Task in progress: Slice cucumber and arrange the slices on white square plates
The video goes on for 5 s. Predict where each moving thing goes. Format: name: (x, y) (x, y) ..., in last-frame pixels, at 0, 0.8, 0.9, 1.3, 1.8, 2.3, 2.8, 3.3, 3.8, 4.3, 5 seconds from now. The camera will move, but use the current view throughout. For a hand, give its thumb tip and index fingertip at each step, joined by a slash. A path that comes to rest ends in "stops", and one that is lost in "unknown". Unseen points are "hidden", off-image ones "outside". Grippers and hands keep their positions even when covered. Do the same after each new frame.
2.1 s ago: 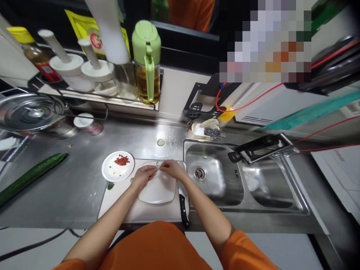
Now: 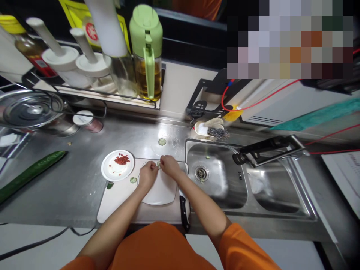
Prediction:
thin cucumber slice: (133, 180) (133, 180) (133, 180) (135, 180) (136, 182) (156, 184) (162, 186) (169, 184) (172, 181) stops
left hand: (155, 167)/(156, 166) (129, 184)/(131, 179) (131, 183)/(133, 177) (132, 181)/(134, 177) (134, 183)/(135, 181) (155, 184)/(156, 182) (161, 185)/(162, 184) (167, 184)/(166, 182) (168, 183)/(170, 183) (169, 181)/(170, 181) (169, 185)/(171, 182)
right hand: (162, 163)/(161, 163) (166, 191)/(165, 193) (166, 194)/(164, 195) (164, 198)/(162, 199) (157, 193)/(155, 193) (157, 184)/(156, 184) (164, 184)/(164, 184) (171, 182)/(171, 184) (176, 180)/(175, 180) (177, 178)/(176, 177) (176, 191)/(174, 181)

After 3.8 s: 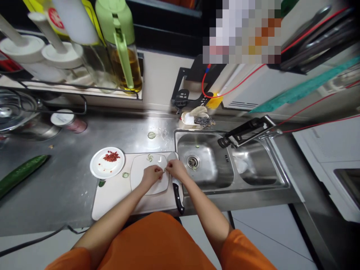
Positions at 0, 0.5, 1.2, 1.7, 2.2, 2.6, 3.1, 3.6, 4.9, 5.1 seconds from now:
thin cucumber slice: (125, 175) (125, 175) (125, 175) (125, 175) (125, 175) (125, 175) (127, 175) (136, 176) (165, 173) (165, 171)
left hand: (161, 172)/(163, 172) (161, 171)/(163, 170) (162, 174)/(164, 171) (161, 174)/(164, 172) (159, 173)/(162, 170) (124, 175)/(125, 171) (125, 177)/(126, 172) (133, 179)/(135, 176) (163, 173)/(162, 171) (162, 170)/(162, 168)
right hand: (168, 168)/(167, 169) (169, 167)/(168, 166) (169, 179)/(166, 170) (169, 179)/(166, 169) (169, 178)/(167, 169) (164, 183)/(162, 176) (159, 188)/(158, 181) (152, 182)/(150, 180) (168, 175)/(166, 178) (168, 173)/(166, 174)

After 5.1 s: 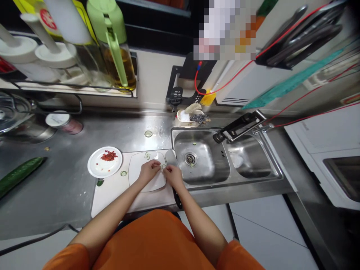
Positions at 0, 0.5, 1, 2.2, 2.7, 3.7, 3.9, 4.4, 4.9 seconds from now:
left hand: (160, 166)/(160, 164) (160, 165)/(161, 163) (160, 165)/(161, 163) (160, 164)/(161, 163) (160, 164)/(161, 164) (158, 167)/(160, 164) (151, 169)/(152, 166) (121, 175)/(122, 172) (121, 176)/(123, 174)
right hand: (165, 169)/(164, 171) (166, 168)/(165, 169) (167, 167)/(165, 169) (164, 170)/(163, 171) (164, 170)/(163, 170) (166, 168)/(164, 166) (166, 171)/(164, 169) (155, 182)/(154, 181) (152, 184)/(151, 184)

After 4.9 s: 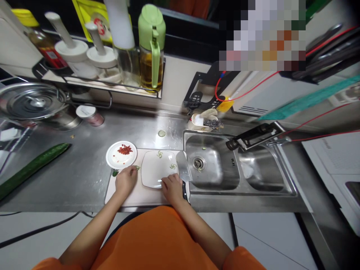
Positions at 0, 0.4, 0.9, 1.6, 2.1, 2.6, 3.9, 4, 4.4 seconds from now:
thin cucumber slice: (138, 168) (148, 173) (154, 173) (158, 176) (159, 182) (159, 183) stops
left hand: (135, 170)/(136, 169) (146, 173)/(146, 172) (154, 172)/(154, 170) (156, 173)/(156, 171) (157, 178)/(159, 178) (157, 179)/(158, 180) (157, 181)/(156, 183) (157, 180)/(156, 183) (144, 174)/(145, 174)
right hand: (163, 182)/(162, 182) (157, 176)/(155, 175) (157, 173)/(155, 174) (161, 176)/(158, 177) (163, 181)/(161, 181) (163, 182)/(162, 184) (161, 189)/(159, 188) stops

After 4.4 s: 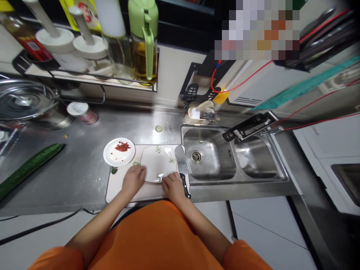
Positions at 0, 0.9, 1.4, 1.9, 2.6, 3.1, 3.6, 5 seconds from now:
thin cucumber slice: (136, 164) (136, 165) (138, 166) (153, 168) (156, 172) (157, 173) (158, 175) (158, 178)
left hand: (143, 170)/(145, 170) (135, 167)/(137, 163) (137, 168)/(137, 166) (153, 170)/(154, 165) (155, 171)/(156, 171) (154, 172)/(155, 170) (156, 175)/(157, 173) (155, 178)/(157, 179)
right hand: (164, 181)/(162, 182) (162, 181)/(160, 181) (161, 176)/(158, 177) (156, 169)/(154, 169) (158, 169)/(157, 170) (159, 170)/(158, 170) (161, 172)/(160, 172) (161, 174)/(160, 176)

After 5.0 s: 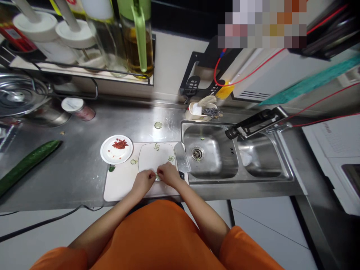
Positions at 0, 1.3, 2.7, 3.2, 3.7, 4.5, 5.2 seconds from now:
left hand: (153, 176)/(155, 178) (153, 176)/(155, 177) (154, 176)/(155, 178) (154, 176)/(157, 177) (155, 176)/(157, 177) (142, 170)/(145, 169) (133, 164)/(134, 163)

